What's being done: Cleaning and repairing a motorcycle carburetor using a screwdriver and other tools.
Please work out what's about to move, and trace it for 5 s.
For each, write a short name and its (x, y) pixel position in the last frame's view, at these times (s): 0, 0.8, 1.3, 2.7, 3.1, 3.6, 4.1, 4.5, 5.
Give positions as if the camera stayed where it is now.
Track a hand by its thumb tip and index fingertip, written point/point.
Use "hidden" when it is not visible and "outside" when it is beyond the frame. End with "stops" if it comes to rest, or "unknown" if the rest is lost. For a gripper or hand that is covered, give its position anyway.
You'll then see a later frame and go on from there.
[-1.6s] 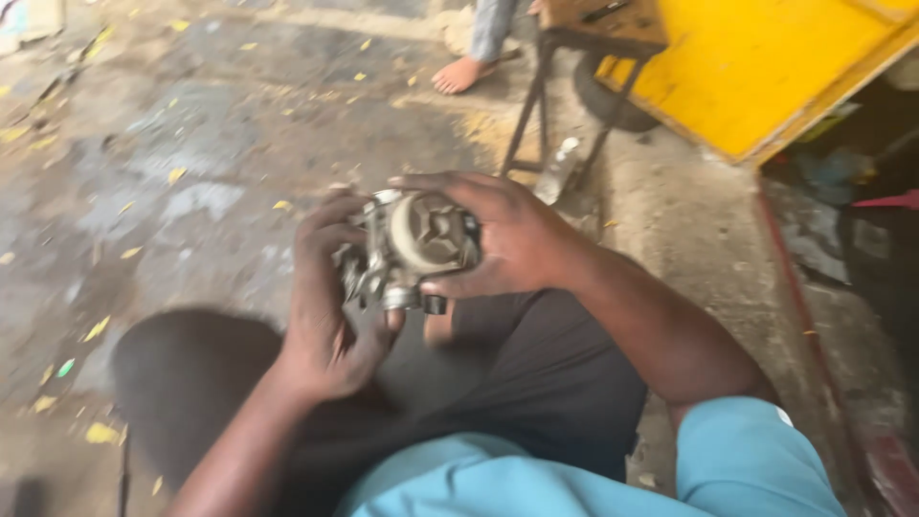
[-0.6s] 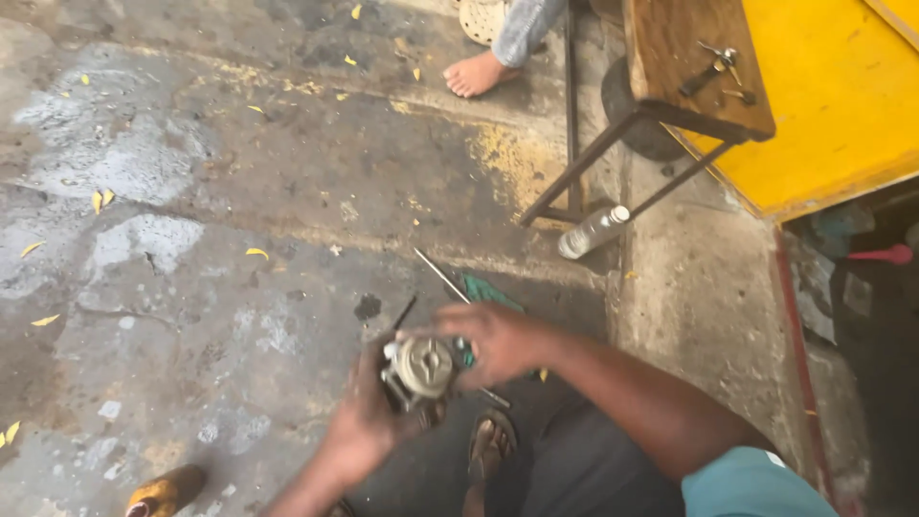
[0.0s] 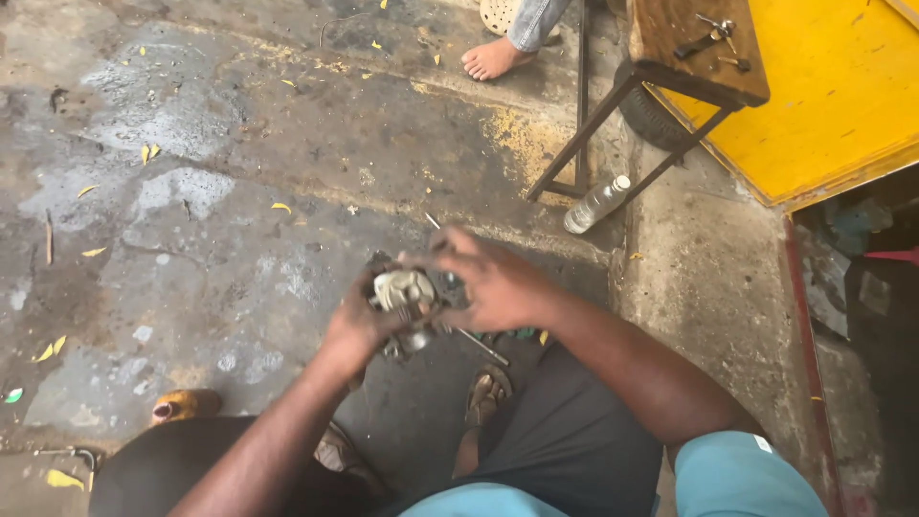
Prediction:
metal carburetor: (404, 304) (383, 281) (419, 273) (440, 293) (449, 304) (421, 288) (454, 303) (477, 341) (482, 349)
green-handled screwdriver: (449, 280) (498, 265) (497, 276) (467, 293) (484, 267) (468, 268) (492, 279) (483, 295) (504, 290)
left hand: (424, 317)/(391, 271) (410, 295)/(372, 255) (437, 287)/(401, 248) (457, 319)/(428, 266) (461, 320)/(437, 280) (434, 305)/(395, 266) (463, 313)/(436, 277) (481, 344)/(469, 305) (488, 347)/(470, 308)
right hand: (442, 321)/(402, 262) (510, 259)/(536, 244) (516, 272)/(552, 257) (584, 281)/(545, 293) (540, 246)/(531, 242) (492, 262)/(513, 252) (589, 251)/(559, 250) (577, 240)/(550, 266) (613, 220)/(569, 272)

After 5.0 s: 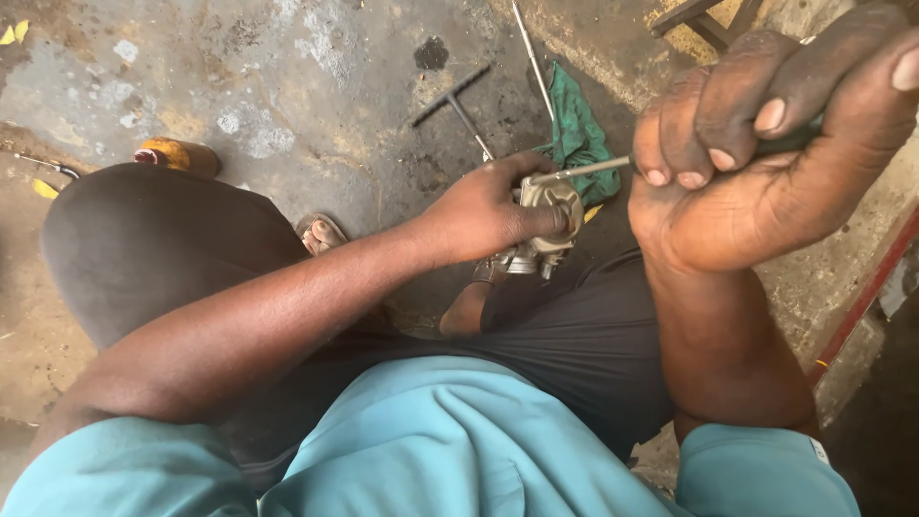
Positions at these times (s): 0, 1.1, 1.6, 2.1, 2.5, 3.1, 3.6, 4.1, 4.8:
metal carburetor: (543, 221) (460, 110) (472, 117) (519, 49) (562, 15) (505, 137) (510, 145) stops
green-handled screwdriver: (639, 159) (624, 126) (724, 174) (634, 26) (642, 58) (597, 124) (710, 133) (710, 128) (696, 114)
left hand: (562, 224)/(549, 168) (499, 248)/(482, 199) (483, 152)/(463, 89) outside/(538, 38) outside/(518, 47) (509, 110)/(522, 95) (523, 109)/(521, 104) (533, 111)/(520, 110) (515, 96)/(521, 107)
right hand: outside/(756, 164) (754, 138)/(725, 163) (834, 144)/(792, 161) (588, 32)/outside (555, 91)/outside (532, 188)/(536, 64) outside/(871, 65) outside/(881, 75) (918, 35)/(852, 66)

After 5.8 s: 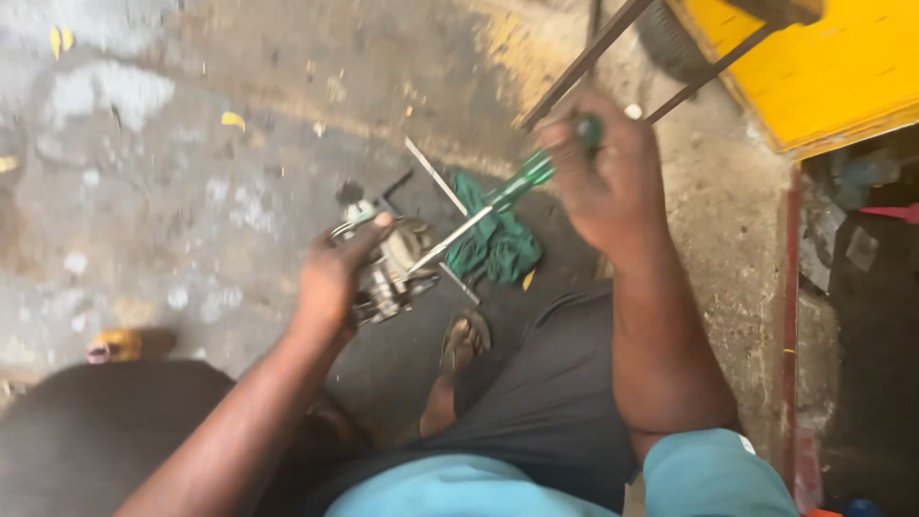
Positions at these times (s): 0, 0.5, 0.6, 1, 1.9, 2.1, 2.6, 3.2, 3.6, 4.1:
metal carburetor: (385, 261) (362, 237) (363, 232) (366, 227) (372, 228) (374, 227) (372, 232) (363, 218) stops
green-handled screwdriver: (504, 198) (497, 201) (503, 199) (508, 202) (561, 159) (552, 168) (544, 167) (536, 172) (533, 170) (533, 161)
left hand: (383, 219)/(389, 223) (367, 195)/(351, 201) (374, 190)/(352, 194) (377, 200)/(336, 189) (380, 207)/(348, 199) (381, 209)/(349, 198) (378, 215)/(346, 200) (375, 207)/(332, 192) (377, 209)/(325, 191) (377, 208)/(324, 191)
right hand: (576, 124)/(561, 139) (533, 174)/(537, 165) (532, 187)/(548, 107) (551, 175)/(547, 134) (601, 159)/(647, 118) (586, 173)/(631, 142) (584, 157)/(630, 125) (567, 190)/(633, 105) (570, 187)/(617, 119) (562, 172)/(617, 93)

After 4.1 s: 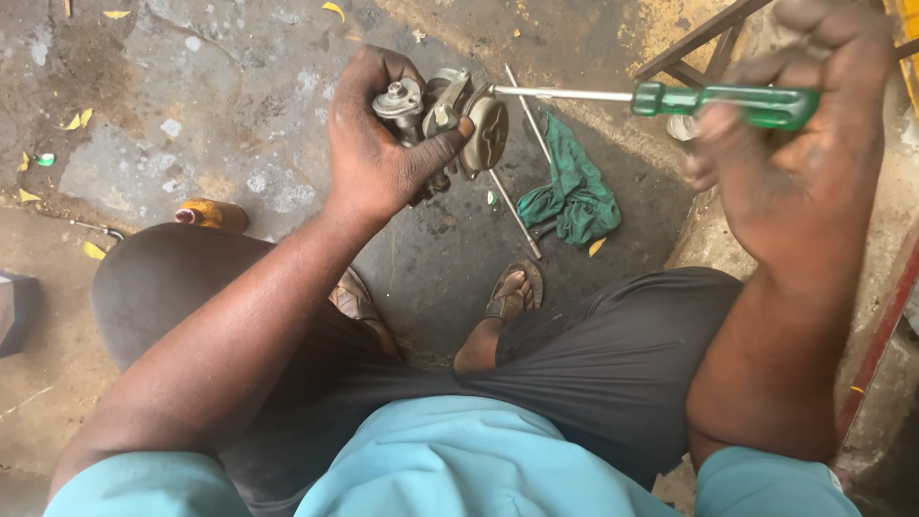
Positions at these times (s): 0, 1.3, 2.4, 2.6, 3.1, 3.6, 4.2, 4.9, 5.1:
green-handled screwdriver: (653, 99) (628, 157) (629, 151) (631, 145) (609, 158) (598, 157) (612, 152) (602, 153) (610, 155)
left hand: (460, 128)/(410, 97) (449, 95)/(414, 87) (444, 93)/(413, 86) (443, 96)/(412, 89) (436, 104)/(415, 93) (443, 112)/(417, 106) stops
right hand: (687, 118)/(794, 24) (688, 168)/(730, 133) (705, 164)/(741, 118) (714, 145)/(738, 106) (636, 178)/(673, 119) (632, 161)/(650, 98) (643, 161)/(700, 44) (618, 169)/(682, 57) (636, 173)/(680, 66)

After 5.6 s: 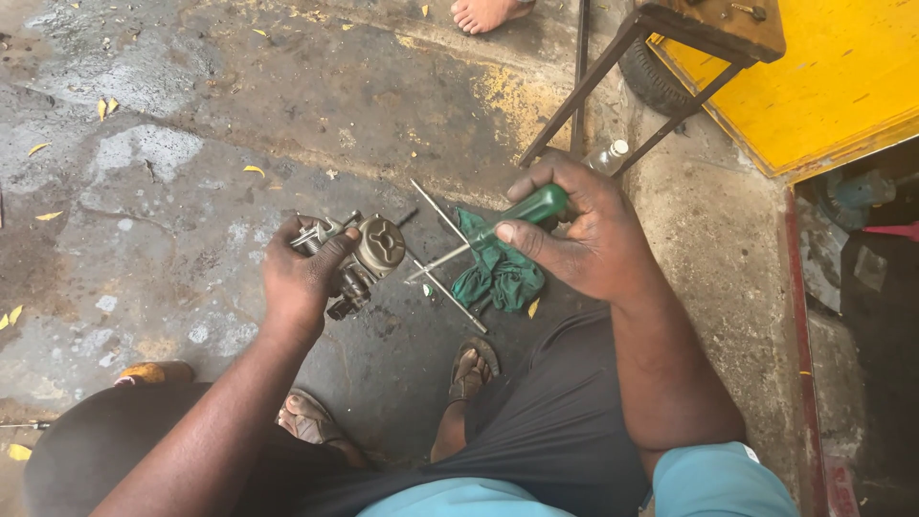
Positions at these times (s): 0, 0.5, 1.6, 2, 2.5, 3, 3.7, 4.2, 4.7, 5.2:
metal carburetor: (355, 258) (356, 259) (392, 291) (389, 284) (377, 266) (388, 277) (395, 269) (393, 267) (394, 264) (401, 264)
green-handled screwdriver: (485, 237) (496, 233) (455, 237) (456, 233) (445, 238) (460, 223) (457, 231) (456, 235) (461, 230) (465, 229)
left hand: (352, 234)/(330, 233) (352, 235)/(332, 230) (402, 281)/(374, 267) (393, 267)/(372, 256) (382, 256)/(359, 234) (409, 274)/(372, 244) (424, 298)/(375, 244) (419, 297)/(371, 235) stops
right hand: (503, 234)/(516, 203) (513, 194)/(521, 191) (424, 256)/(437, 258) (420, 250)/(427, 247) (405, 265)/(407, 232) (426, 235)/(431, 238) (426, 248)/(436, 248) (431, 252)/(437, 247) (429, 249)/(435, 254) (435, 245)/(442, 251)

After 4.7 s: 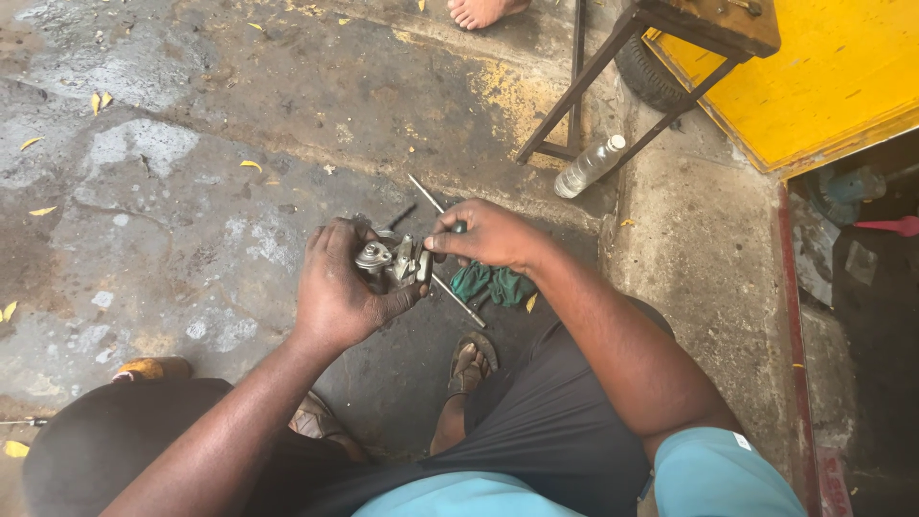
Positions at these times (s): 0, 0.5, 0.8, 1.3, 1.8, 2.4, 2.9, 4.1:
metal carburetor: (392, 261) (399, 261) (395, 261) (396, 261) (396, 265) (396, 263) (365, 259) (372, 278)
green-handled screwdriver: (458, 227) (462, 226) (459, 228) (457, 225) (458, 229) (457, 226) (446, 240) (443, 283)
left hand: (417, 292)/(369, 237) (417, 288)/(371, 232) (418, 291)/(370, 234) (420, 293)/(373, 235) (419, 292)/(375, 240) (419, 293)/(371, 235) (384, 249)/(344, 229) (388, 253)/(388, 253)
right hand: (427, 246)/(433, 251) (432, 242)/(439, 249) (427, 241)/(434, 248) (430, 247)/(434, 246) (427, 245)/(434, 246) (430, 246)/(436, 244) (423, 255)/(414, 253) (410, 294)/(404, 281)

